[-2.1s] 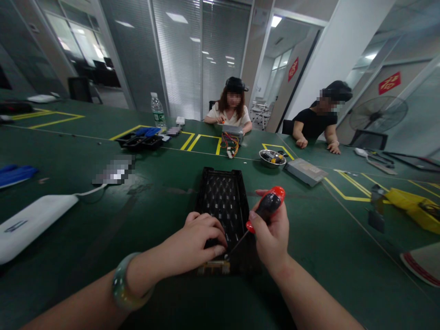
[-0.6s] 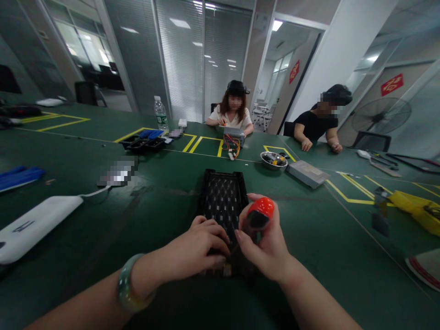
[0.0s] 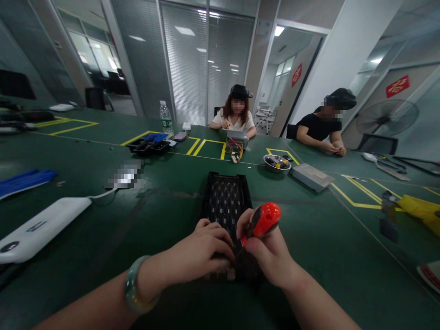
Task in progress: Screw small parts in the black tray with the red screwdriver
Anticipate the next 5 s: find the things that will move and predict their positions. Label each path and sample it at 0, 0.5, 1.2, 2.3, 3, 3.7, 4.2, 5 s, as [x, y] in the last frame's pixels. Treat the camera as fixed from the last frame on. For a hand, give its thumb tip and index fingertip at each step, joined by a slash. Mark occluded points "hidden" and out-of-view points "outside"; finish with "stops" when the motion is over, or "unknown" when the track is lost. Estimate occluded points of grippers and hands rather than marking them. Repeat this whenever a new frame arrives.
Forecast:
red and black screwdriver: [261, 223] [257, 218] [259, 203] [279, 201] [288, 203] [299, 224] [287, 235] [267, 224]
left hand: [230, 268]/[234, 265] [230, 266]/[234, 264] [231, 260]/[237, 258] [221, 223]/[221, 224] [225, 231]/[229, 230] [238, 268]/[243, 267] [239, 270]/[242, 267] [239, 270]/[240, 269]
right hand: [245, 240]/[248, 227] [256, 225]/[255, 198] [253, 204]/[260, 201] [282, 195]/[281, 200] [287, 199]/[290, 200] [293, 221]/[300, 211] [277, 238]/[281, 221] [265, 236]/[261, 212]

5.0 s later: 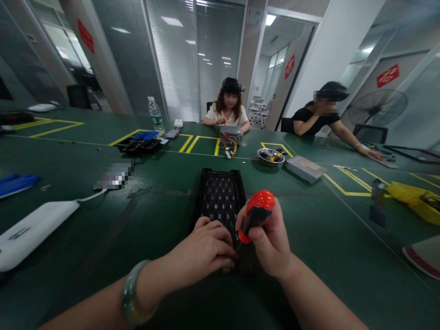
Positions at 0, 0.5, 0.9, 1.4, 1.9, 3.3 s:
red and black screwdriver: [256, 216] [257, 213] [251, 221] [249, 217] [253, 216] [230, 221]
left hand: [233, 263]/[234, 262] [233, 263]/[235, 262] [232, 261]/[235, 261] [232, 263]/[234, 262] [232, 263]/[231, 259] [231, 240]/[231, 247]
right hand: [253, 229]/[250, 205] [250, 228]/[250, 199] [256, 230]/[242, 187] [240, 240]/[235, 219] [246, 227]/[245, 198] [234, 220]/[221, 218]

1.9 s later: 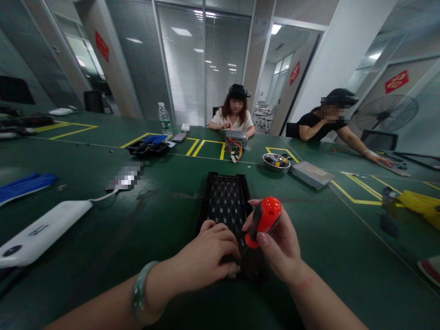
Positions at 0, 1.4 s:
red and black screwdriver: [262, 222] [236, 226]
left hand: [239, 269]/[238, 265] [238, 245]/[238, 253]
right hand: [255, 232]/[254, 204] [240, 225]/[226, 222]

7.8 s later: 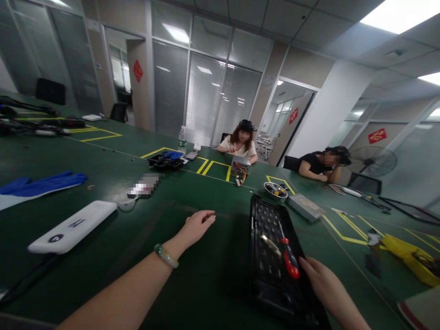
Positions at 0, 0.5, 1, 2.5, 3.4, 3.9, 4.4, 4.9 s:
red and black screwdriver: [289, 257] [242, 239] [242, 239] [242, 238] [251, 227] [243, 233] [250, 227] [280, 232]
black perforated tray: [278, 253] [229, 241] stops
small tan circuit board: [271, 245] [228, 234] [228, 234] [226, 240] [226, 242] [224, 279] stops
left hand: [213, 216]/[214, 213] [215, 222]/[214, 210] [211, 223]/[211, 210] [226, 235]/[221, 241] [221, 241]/[220, 243] [219, 272]/[220, 280] [221, 275]/[220, 282] [221, 276]/[219, 282]
right hand: [301, 257]/[295, 269] [255, 239]/[252, 253] [230, 267]/[239, 270] [236, 249]/[242, 227] [252, 230]/[245, 221] [242, 239]/[238, 226] [251, 229]/[245, 222] [298, 219]/[288, 226]

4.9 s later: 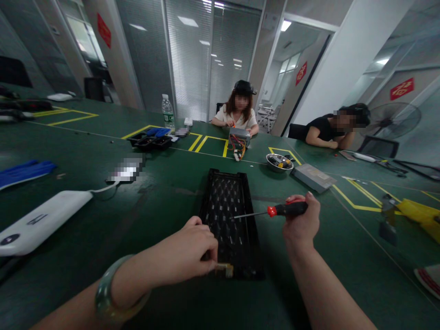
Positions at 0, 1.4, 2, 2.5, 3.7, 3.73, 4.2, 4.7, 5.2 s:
red and black screwdriver: [286, 210] [284, 221] [283, 220] [267, 219] [276, 218] [275, 218] [286, 211] [284, 218] [264, 236]
left hand: [216, 264]/[212, 271] [227, 273]/[236, 267] [216, 244]/[221, 252] [203, 252]/[204, 255] [203, 256]/[204, 261] [203, 256]/[204, 261] [204, 258]/[204, 262] [206, 255]/[204, 259] [203, 250]/[203, 260]
right hand: [310, 194]/[296, 202] [302, 197]/[289, 211] [304, 197]/[290, 210] [292, 195]/[272, 210] [255, 212]/[260, 219] [254, 213]/[258, 220] [264, 202]/[262, 220] [261, 206]/[258, 225] [235, 233]/[236, 243]

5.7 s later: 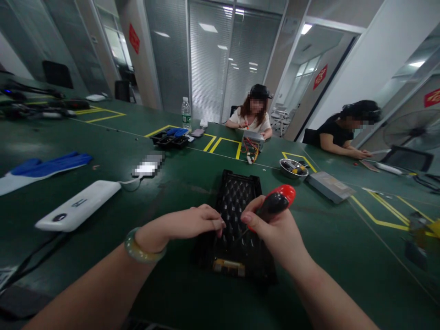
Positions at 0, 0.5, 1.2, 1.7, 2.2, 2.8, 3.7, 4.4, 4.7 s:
red and black screwdriver: [269, 207] [264, 210] [253, 215] [250, 223] [255, 216] [255, 212] [256, 210] [262, 210] [250, 219]
left hand: [226, 225]/[222, 239] [211, 186]/[207, 198] [209, 187]/[210, 192] [212, 190]/[213, 195] [224, 226]/[223, 228] [218, 263]/[217, 256] [217, 258]/[217, 258] [216, 252]/[215, 254] [217, 251]/[215, 254]
right hand: [240, 213]/[248, 217] [253, 206]/[247, 216] [240, 223]/[240, 219] [236, 232]/[235, 229] [243, 224]/[242, 224] [244, 214]/[245, 215] [245, 212]/[245, 211] [248, 213]/[248, 214] [238, 226]/[239, 225]

